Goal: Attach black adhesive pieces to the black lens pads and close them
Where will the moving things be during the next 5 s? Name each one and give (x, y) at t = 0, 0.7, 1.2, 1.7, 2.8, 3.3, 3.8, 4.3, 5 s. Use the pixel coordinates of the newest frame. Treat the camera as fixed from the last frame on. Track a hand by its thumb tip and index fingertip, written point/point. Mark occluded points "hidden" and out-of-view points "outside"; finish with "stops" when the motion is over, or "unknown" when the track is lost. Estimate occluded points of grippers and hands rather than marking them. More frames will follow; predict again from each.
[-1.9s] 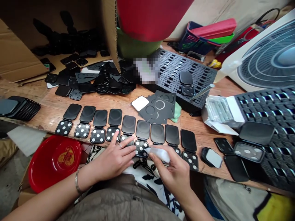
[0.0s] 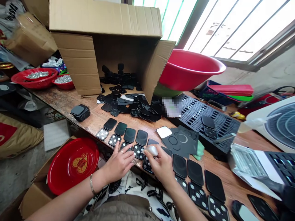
small white glue bottle: (152, 150) (139, 147) (130, 143) (124, 138) (110, 130) (103, 130) (117, 129) (137, 117) (144, 118)
left hand: (133, 163)/(137, 158) (120, 157)/(125, 152) (120, 157)/(124, 152) (110, 150)/(113, 144) (98, 144)/(102, 139) (97, 144)/(102, 139) (110, 137)/(112, 130) (139, 121)/(139, 121) (145, 123)/(145, 121)
right hand: (146, 150)/(147, 150) (134, 149)/(134, 148) (126, 145)/(127, 146) (118, 140)/(120, 139) (105, 132)/(107, 131) (99, 132)/(100, 132) (119, 124)/(116, 127) (136, 123)/(137, 118) (144, 124)/(144, 119)

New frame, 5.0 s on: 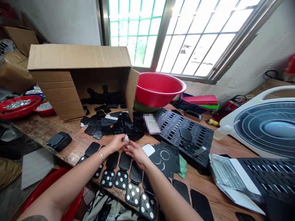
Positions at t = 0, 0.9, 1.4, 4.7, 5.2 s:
large red plastic basin: (158, 90) (158, 87) (165, 97) hidden (178, 103)
pile of black and white adhesive pieces: hidden (154, 94) (159, 105) hidden (174, 118)
left hand: (128, 143)/(128, 141) (148, 87)/(148, 90) unknown

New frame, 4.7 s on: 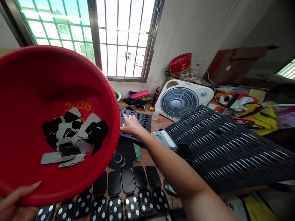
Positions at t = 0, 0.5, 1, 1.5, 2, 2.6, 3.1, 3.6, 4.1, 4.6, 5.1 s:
large red plastic basin: hidden (118, 104) (125, 102) (121, 103) (116, 106) (113, 107) stops
pile of black and white adhesive pieces: hidden (117, 118) (121, 113) (118, 114) (116, 116) (116, 118) stops

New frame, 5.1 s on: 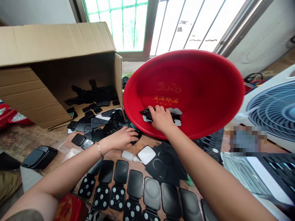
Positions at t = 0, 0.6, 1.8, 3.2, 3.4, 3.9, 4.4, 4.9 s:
pile of black and white adhesive pieces: (161, 115) (160, 116) (162, 118) (118, 135) (116, 139) (127, 131) (140, 137) (140, 137)
left hand: (133, 142)/(140, 140) (114, 134)/(121, 137) (147, 113)/(154, 111) (119, 140)/(115, 136) (117, 142)/(113, 140) (123, 139)/(122, 137) (154, 128)/(161, 115) (155, 119)/(159, 116)
right hand: (155, 119)/(150, 108) (152, 119)/(149, 110) (158, 124)/(157, 117) (133, 140)/(130, 135) (131, 140)/(129, 135) (147, 146)/(147, 145) (170, 126)/(166, 116) (171, 124)/(166, 115)

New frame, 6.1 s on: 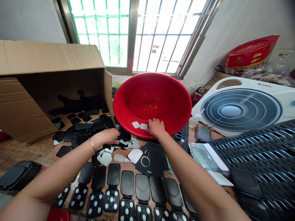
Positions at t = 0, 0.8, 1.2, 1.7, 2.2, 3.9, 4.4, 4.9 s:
large red plastic basin: (153, 106) (153, 106) (160, 108) hidden hidden hidden hidden outside
left hand: (119, 143)/(120, 137) (134, 127)/(132, 125) (128, 119)/(128, 118) (88, 105)/(84, 100) unknown
right hand: (147, 128)/(149, 121) (135, 132)/(136, 132) (136, 140)/(135, 139) (141, 166)/(139, 159) outside (138, 210)/(133, 208) (144, 199)/(139, 198) (152, 181)/(149, 181)

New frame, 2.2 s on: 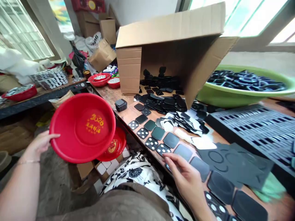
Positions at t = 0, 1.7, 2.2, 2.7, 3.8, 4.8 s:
large red plastic basin: (83, 128) hidden hidden (117, 116) stops
pile of black and white adhesive pieces: (183, 122) (183, 122) (183, 122) (183, 122) (190, 125) (176, 124)
handful of black and white adhesive pieces: hidden hidden hidden hidden (207, 127) (190, 115)
right hand: (166, 160)/(163, 156) (197, 169)/(191, 165) (210, 168)/(203, 164) (228, 168)/(222, 167) (246, 204)/(232, 195) (187, 119)/(193, 115)

